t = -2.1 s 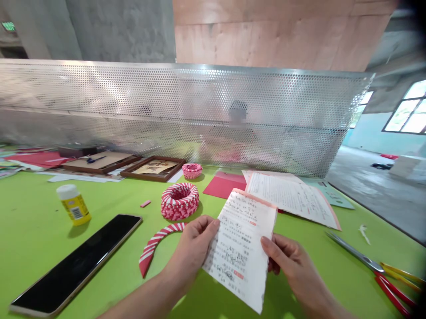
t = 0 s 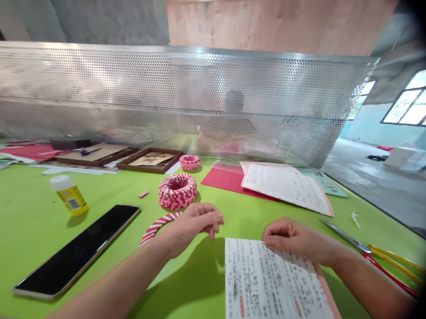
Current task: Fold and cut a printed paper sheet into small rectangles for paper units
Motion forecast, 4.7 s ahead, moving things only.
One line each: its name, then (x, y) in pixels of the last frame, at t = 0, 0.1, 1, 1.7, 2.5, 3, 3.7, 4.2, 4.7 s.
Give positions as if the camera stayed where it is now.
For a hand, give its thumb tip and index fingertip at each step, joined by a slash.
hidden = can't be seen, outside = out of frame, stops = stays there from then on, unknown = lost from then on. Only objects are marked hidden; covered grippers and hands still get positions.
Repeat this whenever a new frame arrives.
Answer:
small printed paper sheets with pink edge: (274, 284) (274, 290) (254, 297) (245, 285) (252, 201) (245, 210) stops
left hand: (224, 214)/(224, 226) (238, 224)/(238, 237) (239, 245)/(234, 255) (236, 241)/(229, 251) (215, 189)/(245, 204) (236, 211)/(238, 210) (229, 206)/(237, 209) stops
right hand: (267, 244)/(270, 256) (264, 251)/(269, 263) (263, 246)/(275, 259) (260, 227)/(252, 224) (266, 193)/(261, 194) (262, 203)/(258, 201) (264, 208)/(261, 204) stops

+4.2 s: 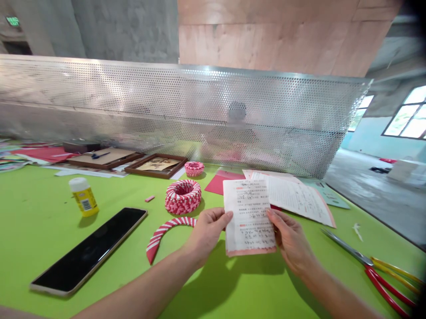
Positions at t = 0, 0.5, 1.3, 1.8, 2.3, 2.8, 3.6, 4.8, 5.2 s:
left hand: (235, 212)/(242, 216) (235, 213)/(242, 217) (236, 214)/(242, 220) (239, 219)/(242, 217) (237, 217)/(240, 225) stops
right hand: (267, 214)/(264, 211) (268, 214)/(264, 211) (263, 217)/(257, 215) (261, 218)/(256, 215) (263, 219)/(259, 214) (263, 218)/(258, 214) (264, 218)/(259, 212) (266, 216)/(258, 214) (259, 223)/(252, 218)

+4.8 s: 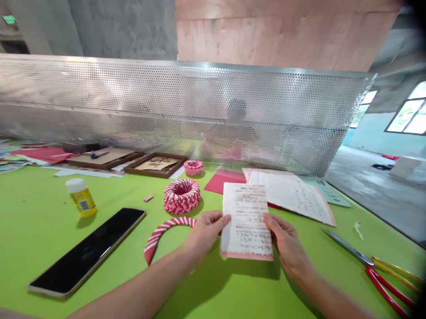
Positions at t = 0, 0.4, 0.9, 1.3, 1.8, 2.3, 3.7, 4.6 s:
small printed paper sheets with pink edge: (246, 221) (247, 221) (248, 219) (249, 225) (246, 232) (244, 229) (250, 212) (263, 203)
left hand: (235, 216)/(237, 223) (236, 216)/(239, 223) (237, 218)/(240, 222) (239, 220)/(241, 229) (247, 231)/(247, 231) (243, 228)/(247, 225) unknown
right hand: (265, 216)/(257, 214) (257, 223)/(251, 218) (259, 221)/(253, 218) (253, 227)/(248, 224) (249, 231)/(244, 229) (257, 224)/(249, 219) (257, 224)/(248, 219) (266, 218)/(262, 209)

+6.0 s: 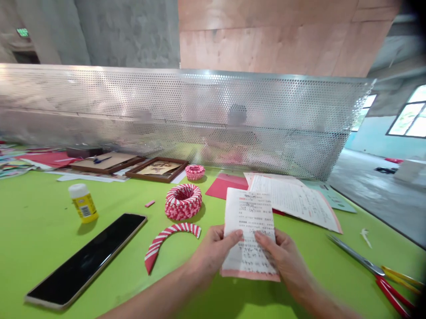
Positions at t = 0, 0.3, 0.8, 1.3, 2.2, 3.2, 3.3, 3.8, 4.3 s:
small printed paper sheets with pink edge: (250, 232) (250, 234) (246, 234) (244, 233) (260, 248) (266, 266) (266, 263) (248, 302) (218, 294)
left hand: (244, 230)/(250, 234) (244, 230)/(249, 230) (244, 229)/(244, 234) (242, 229)/(241, 231) (253, 233)/(255, 239) (209, 215)/(208, 228) (218, 216)/(220, 220) (251, 245)/(240, 264) unknown
right hand: (258, 230)/(249, 226) (257, 233)/(249, 230) (263, 228)/(252, 229) (262, 227)/(258, 234) (265, 234)/(268, 238) (279, 236)/(272, 241) (279, 235)/(273, 241) (271, 250)/(261, 262) (293, 247)/(287, 258)

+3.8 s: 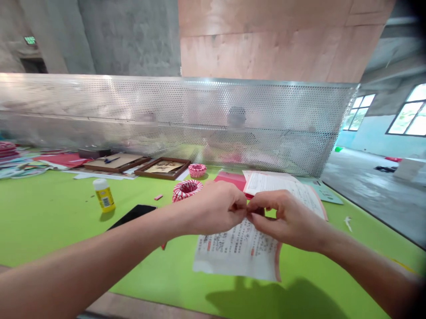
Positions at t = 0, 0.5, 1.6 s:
small printed paper sheets with pink edge: (238, 248) (218, 251) (251, 206)
right hand: (256, 218)/(249, 226) (273, 218)/(269, 226) (270, 191)/(268, 192)

